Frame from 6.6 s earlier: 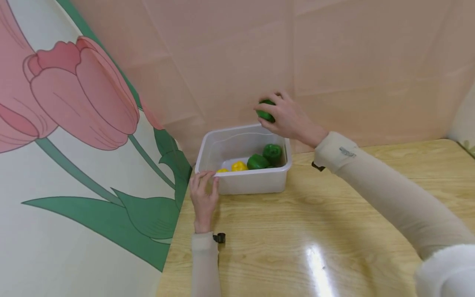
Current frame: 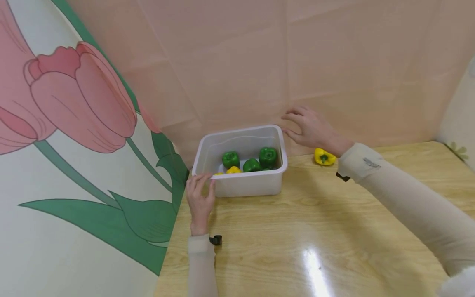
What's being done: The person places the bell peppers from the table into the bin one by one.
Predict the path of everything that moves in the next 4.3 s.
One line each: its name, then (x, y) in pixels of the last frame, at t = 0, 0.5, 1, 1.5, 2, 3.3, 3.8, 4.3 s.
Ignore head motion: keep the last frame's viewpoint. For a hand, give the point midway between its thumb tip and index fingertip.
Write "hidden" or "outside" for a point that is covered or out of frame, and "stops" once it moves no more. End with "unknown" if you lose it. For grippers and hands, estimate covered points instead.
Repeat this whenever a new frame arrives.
right hand: (292, 124) (297, 127) (302, 128) (306, 126) (314, 130) (321, 138) (322, 141) (323, 145)

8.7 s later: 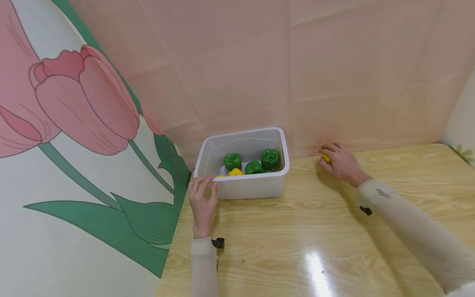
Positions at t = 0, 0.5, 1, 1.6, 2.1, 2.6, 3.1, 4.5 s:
yellow bell pepper: (329, 158) (328, 155) (327, 151) (327, 148) (326, 146) (326, 144) (323, 142) (313, 135)
right hand: (329, 155) (328, 153) (328, 150) (328, 148) (326, 145) (324, 145) (322, 142) (310, 134)

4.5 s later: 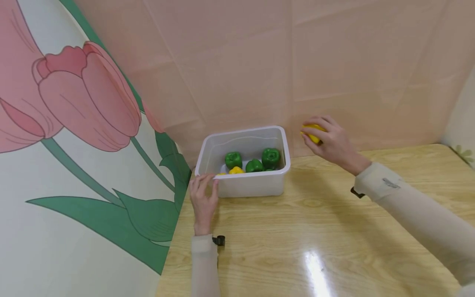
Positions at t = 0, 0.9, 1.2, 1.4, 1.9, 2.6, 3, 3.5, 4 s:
yellow bell pepper: (314, 134) (303, 129) (302, 129) (299, 129) (291, 127) (282, 125) (277, 125) (271, 123) (260, 119)
right hand: (312, 134) (301, 129) (300, 130) (298, 131) (290, 129) (281, 126) (275, 127) (269, 126) (259, 122)

